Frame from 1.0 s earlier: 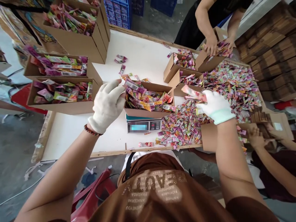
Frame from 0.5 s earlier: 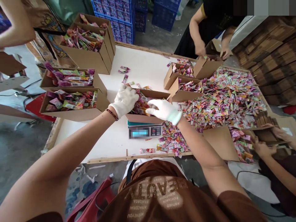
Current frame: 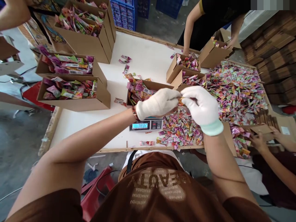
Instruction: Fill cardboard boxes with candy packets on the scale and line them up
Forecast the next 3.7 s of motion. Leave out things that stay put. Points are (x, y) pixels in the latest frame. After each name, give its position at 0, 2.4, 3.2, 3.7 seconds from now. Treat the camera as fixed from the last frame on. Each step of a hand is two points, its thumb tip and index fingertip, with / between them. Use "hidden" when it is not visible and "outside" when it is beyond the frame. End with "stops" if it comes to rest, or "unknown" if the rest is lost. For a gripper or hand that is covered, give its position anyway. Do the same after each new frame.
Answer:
cardboard box of candy packets: (146, 97) (71, 117) (67, 114) (68, 90)
cardboard box of candy packets: hidden (169, 89) (149, 90) (149, 90)
right hand: (185, 98)/(182, 101) (171, 103)/(172, 104) (173, 93)/(173, 78) (160, 97)/(156, 86)

